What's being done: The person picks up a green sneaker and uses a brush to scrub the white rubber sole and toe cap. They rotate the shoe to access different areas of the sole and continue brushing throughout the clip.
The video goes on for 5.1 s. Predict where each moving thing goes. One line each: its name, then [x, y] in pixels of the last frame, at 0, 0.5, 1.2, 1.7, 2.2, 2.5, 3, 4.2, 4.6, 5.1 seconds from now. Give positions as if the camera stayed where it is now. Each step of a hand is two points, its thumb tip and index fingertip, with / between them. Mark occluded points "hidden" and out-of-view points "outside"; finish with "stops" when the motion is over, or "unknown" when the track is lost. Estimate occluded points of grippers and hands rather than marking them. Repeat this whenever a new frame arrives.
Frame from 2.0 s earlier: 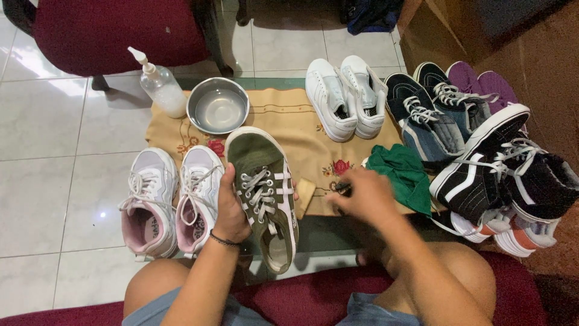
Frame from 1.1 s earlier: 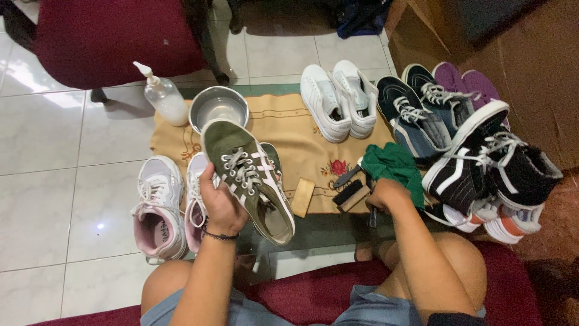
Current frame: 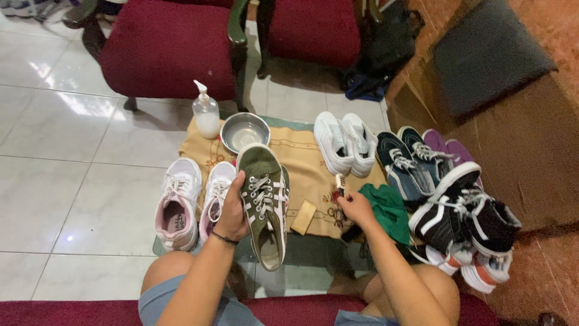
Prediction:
green sneaker with white stripes: [264, 203] [287, 196] [299, 213] [300, 213] [291, 220] [298, 215] [314, 222] [309, 226] stops
white-headed brush with black handle: [341, 187] [339, 161] [337, 175] [342, 177] [334, 180] [339, 178] [321, 204] [316, 210] [321, 199] [315, 208]
left hand: [244, 171]/[272, 172] [272, 150]/[296, 162] [281, 181]/[303, 183] [283, 184]/[304, 185] [263, 193]/[283, 189] [279, 182]/[305, 185] [302, 184]/[317, 183] [298, 191]/[312, 190] [294, 187]/[318, 198] [298, 187]/[306, 189]
right hand: [339, 201]/[343, 207] [351, 168]/[343, 177] [346, 186]/[343, 176] [350, 185]/[348, 178] [342, 187]/[340, 181] [348, 184]/[345, 180] [333, 204]/[332, 200] [328, 209]/[331, 202] [333, 199]/[333, 195] [327, 207]/[329, 201]

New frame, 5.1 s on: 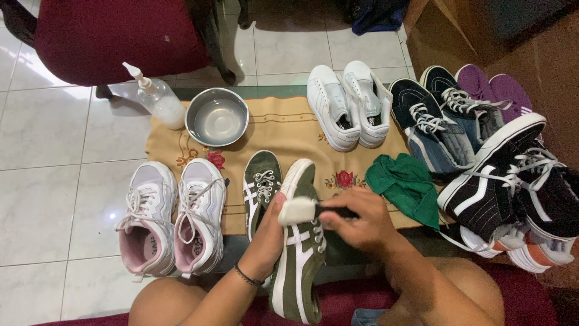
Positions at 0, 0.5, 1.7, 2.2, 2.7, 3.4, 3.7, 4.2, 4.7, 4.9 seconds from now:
green sneaker with white stripes: [299, 243] [300, 234] [308, 223] [306, 226] [306, 226] [300, 225] [297, 226] [296, 226] [299, 230] [300, 230]
white-headed brush with black handle: [308, 211] [314, 199] [318, 192] [322, 180] [323, 183] [338, 168] [334, 171] [319, 190] [328, 165] [321, 177]
left hand: [278, 195]/[295, 186] [279, 190]/[315, 201] [288, 188]/[311, 188] [286, 188]/[315, 189] [284, 191]/[306, 191] [274, 190]/[307, 191] [272, 190]/[314, 211] [261, 186]/[322, 201] [270, 187]/[326, 206] [276, 189]/[325, 208]
right hand: [321, 217]/[323, 206] [323, 202]/[326, 191] [324, 189]/[333, 185] [330, 178]/[339, 176] [330, 182]/[338, 179] [344, 169]/[350, 170] [341, 170]/[348, 170] [326, 189]/[335, 189] [340, 168]/[346, 170] [330, 180]/[337, 180]

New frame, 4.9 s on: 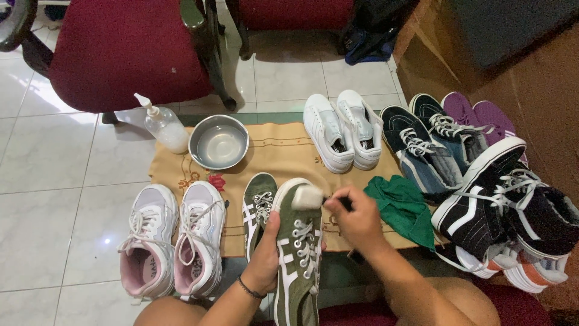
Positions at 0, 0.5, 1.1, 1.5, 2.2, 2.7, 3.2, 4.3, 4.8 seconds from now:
white-headed brush with black handle: [318, 199] [319, 193] [322, 190] [323, 194] [316, 201] [325, 185] [309, 223] [329, 217] [327, 206]
left hand: [274, 211]/[321, 230] [278, 214]/[301, 213] [267, 217]/[306, 218] [266, 218]/[310, 219] [284, 216]/[299, 207] [268, 210]/[306, 210] [273, 214]/[283, 202] [277, 226]/[300, 200] [256, 222]/[298, 213]
right hand: [326, 202]/[332, 202] [329, 197]/[335, 199] [332, 194]/[334, 200] [333, 198]/[335, 200] [326, 206]/[334, 200] [334, 190]/[343, 189] [318, 228]/[332, 214] [341, 221]/[345, 209] [338, 210]/[343, 203]

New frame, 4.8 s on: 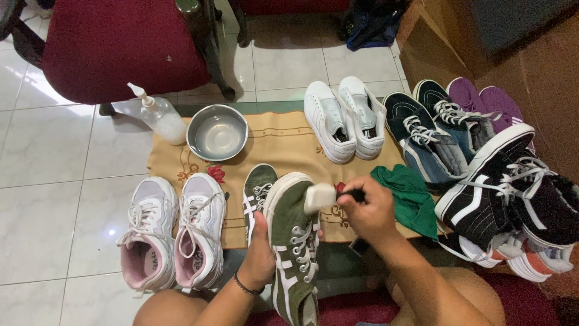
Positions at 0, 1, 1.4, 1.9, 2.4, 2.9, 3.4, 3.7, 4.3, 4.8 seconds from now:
green sneaker with white stripes: [293, 248] [277, 245] [281, 251] [319, 263] [292, 249] [295, 245] [293, 239] [292, 235] [288, 231] [289, 228]
white-headed brush with black handle: [329, 197] [341, 176] [353, 175] [373, 176] [346, 176] [323, 197] [306, 216] [309, 213] [332, 170] [312, 231]
left hand: [256, 213]/[299, 204] [227, 215]/[303, 207] [237, 214]/[305, 208] [290, 221]/[333, 224] [253, 210]/[313, 209] [261, 211]/[294, 198] [265, 206]/[271, 183] [266, 192]/[266, 175] [264, 195]/[260, 172] [275, 207]/[268, 171]
right hand: [341, 200]/[345, 193] [351, 180]/[352, 183] [340, 199]/[342, 179] [339, 211]/[349, 190] [328, 204]/[339, 188] [332, 203]/[331, 199] [318, 221]/[328, 214] [317, 214]/[325, 212] [339, 177]/[348, 182] [316, 234]/[333, 214]

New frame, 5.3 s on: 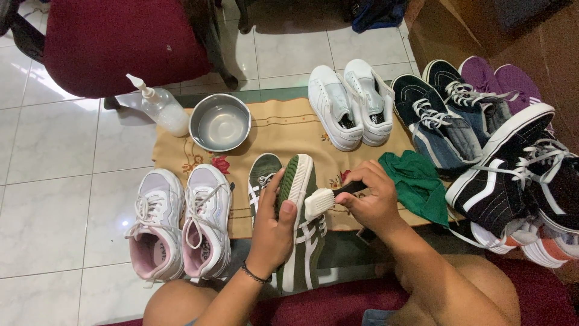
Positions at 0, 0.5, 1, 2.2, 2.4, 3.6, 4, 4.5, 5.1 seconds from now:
green sneaker with white stripes: [301, 225] [311, 234] [308, 229] [308, 243] [305, 241] [315, 243] [315, 247] [314, 249] [288, 238]
white-headed brush with black handle: [328, 198] [348, 159] [319, 196] [352, 173] [347, 181] [339, 204] [343, 203] [347, 202] [343, 180]
left hand: [289, 197]/[281, 165] [294, 216]/[305, 180] [280, 198]/[287, 177] [278, 210]/[308, 202] [269, 206]/[308, 197] [303, 215]/[310, 186] [304, 220]/[314, 190] [293, 224]/[319, 196] [249, 213]/[295, 200]
right hand: [332, 197]/[346, 184] [356, 160]/[363, 167] [328, 200]/[344, 189] [358, 180]/[367, 180] [359, 187]/[363, 185] [347, 206]/[359, 189] [353, 205]/[357, 189] [356, 204]/[357, 188] [352, 182]/[352, 183]

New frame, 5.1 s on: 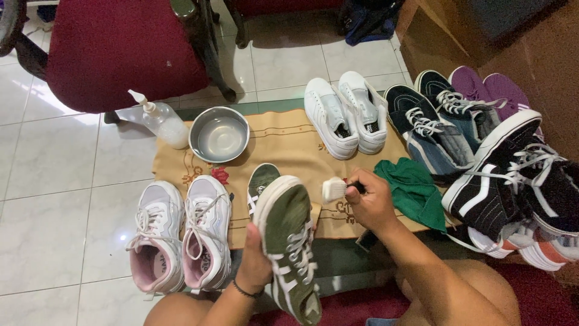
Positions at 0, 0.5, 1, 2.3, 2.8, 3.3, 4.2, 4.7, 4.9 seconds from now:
green sneaker with white stripes: [288, 246] [321, 256] [312, 254] [300, 251] [280, 248] [298, 252] [260, 214] [269, 225] [271, 226]
white-headed brush with black handle: [340, 188] [335, 224] [342, 213] [338, 201] [342, 188] [333, 201] [318, 227] [314, 207] [311, 229]
left hand: [249, 222]/[294, 209] [302, 226]/[325, 200] [283, 237]/[311, 202] [269, 226]/[306, 214] [241, 220]/[280, 204] [258, 222]/[311, 215] [208, 188]/[261, 174] [223, 187]/[270, 172] [228, 185]/[273, 171]
right hand: [349, 190]/[350, 191] [347, 222]/[353, 208] [354, 212]/[356, 203] [347, 201]/[347, 197] [350, 186]/[349, 194] [347, 190]/[349, 203] [323, 212]/[328, 217] [325, 203]/[334, 207] [317, 220]/[328, 217]

